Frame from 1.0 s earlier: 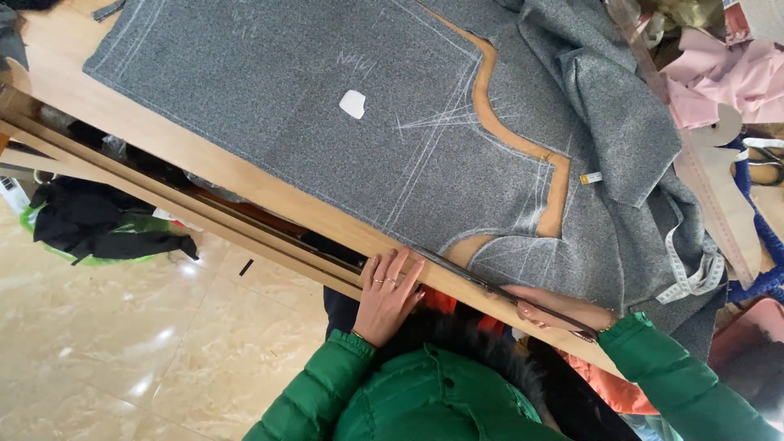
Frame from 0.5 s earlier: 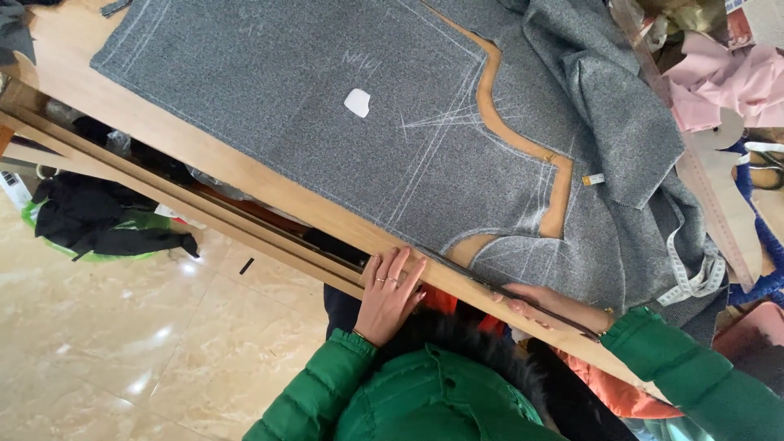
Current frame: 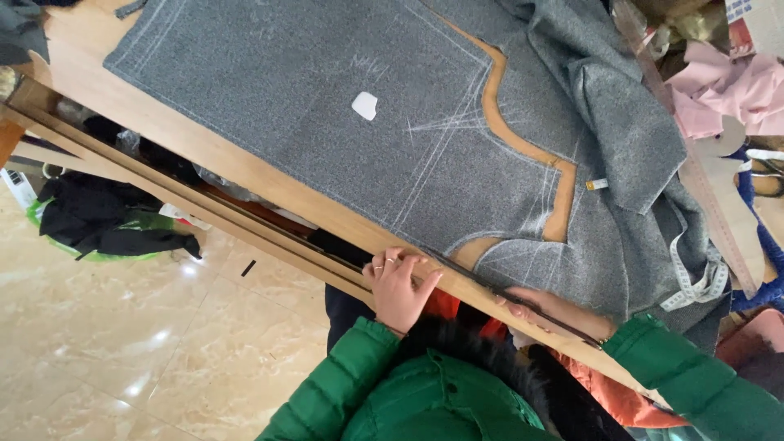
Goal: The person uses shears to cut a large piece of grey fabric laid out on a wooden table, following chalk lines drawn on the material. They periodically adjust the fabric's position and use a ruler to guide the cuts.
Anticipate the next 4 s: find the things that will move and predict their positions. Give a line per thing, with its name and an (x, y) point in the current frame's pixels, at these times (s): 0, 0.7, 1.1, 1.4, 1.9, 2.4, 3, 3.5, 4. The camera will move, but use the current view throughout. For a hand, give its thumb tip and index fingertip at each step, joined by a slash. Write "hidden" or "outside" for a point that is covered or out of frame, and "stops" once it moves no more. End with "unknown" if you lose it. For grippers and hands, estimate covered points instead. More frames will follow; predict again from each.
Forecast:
large metal shears: (505, 295) (489, 284) (489, 282) (489, 281) (480, 275) (480, 276) (518, 261) (465, 293) (362, 256)
left hand: (440, 272)/(423, 261) (437, 266)/(429, 262) (436, 266)/(428, 265) (436, 268)/(428, 267) (435, 269)/(428, 266) (434, 269)/(428, 266) (355, 291)/(354, 289) (200, 259)/(203, 263) (77, 177)/(50, 175)
right hand: (508, 302)/(497, 292) (494, 292)/(480, 285) (492, 286)/(485, 280) (494, 285)/(490, 274) (481, 285)/(478, 285) (475, 283)/(477, 287) (539, 286)/(516, 296) (481, 311)/(461, 320) (368, 274)/(350, 278)

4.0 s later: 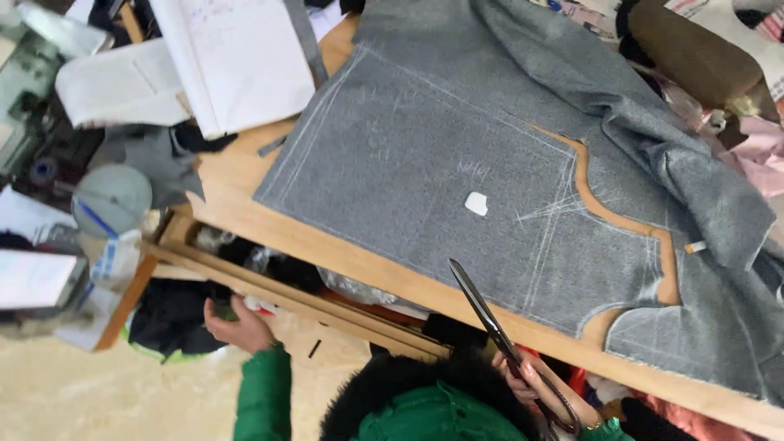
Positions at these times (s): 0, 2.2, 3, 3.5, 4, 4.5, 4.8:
large metal shears: (503, 343) (669, 258) (596, 228) (570, 227) (556, 226) (541, 234) (537, 242)
open lined notebook: (235, 59) (235, 59) (235, 59) (216, 55) (198, 48) stops
narrow grey fabric scrap strip: (311, 55) (311, 55) (311, 55) (311, 55) (311, 55) (302, 44) (260, 23)
left hand: (233, 299)/(211, 300) (526, 192)/(574, 172) (353, 118)/(342, 93) (312, 112)/(303, 91) (318, 112)/(309, 80) (316, 81)/(294, 67) (259, 34)/(261, 40)
right hand: (517, 361)/(495, 366) (660, 291)/(678, 293) (573, 254)/(606, 253) (548, 252)/(580, 248) (536, 250)/(565, 246) (523, 257)/(549, 254) (519, 264)/(543, 259)

